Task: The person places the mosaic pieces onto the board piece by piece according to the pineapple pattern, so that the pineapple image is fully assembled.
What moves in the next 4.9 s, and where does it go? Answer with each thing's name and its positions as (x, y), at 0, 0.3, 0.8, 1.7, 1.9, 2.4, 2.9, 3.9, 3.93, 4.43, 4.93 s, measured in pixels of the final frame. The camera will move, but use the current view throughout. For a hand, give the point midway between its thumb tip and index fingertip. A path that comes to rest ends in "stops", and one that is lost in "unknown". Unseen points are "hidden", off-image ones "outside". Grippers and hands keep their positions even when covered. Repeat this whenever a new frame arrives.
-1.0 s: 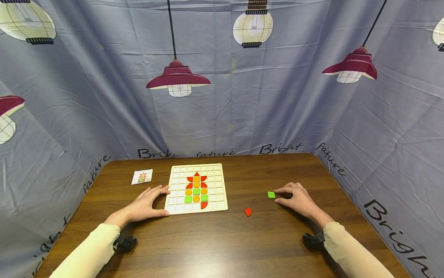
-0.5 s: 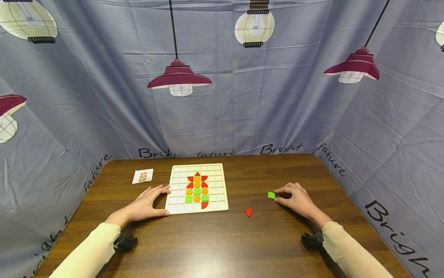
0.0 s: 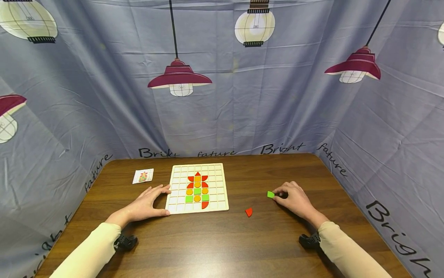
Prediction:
green square mosaic piece: (271, 195) (266, 195) (233, 193) (197, 206) stops
right hand: (277, 197) (273, 197) (240, 195) (205, 206) (204, 206) (210, 200) (237, 196) (250, 213) (250, 213) (256, 213) (256, 213)

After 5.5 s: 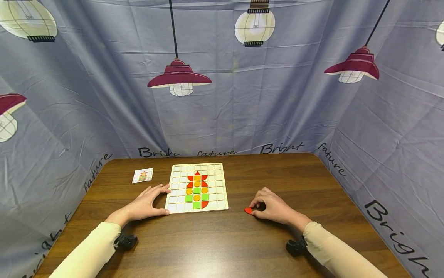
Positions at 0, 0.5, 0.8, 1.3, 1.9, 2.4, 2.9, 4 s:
red quarter-circle mosaic piece: (248, 210) (239, 203) (215, 201) (191, 205) stops
right hand: (256, 212) (245, 205) (222, 202) (198, 205) (196, 207) stops

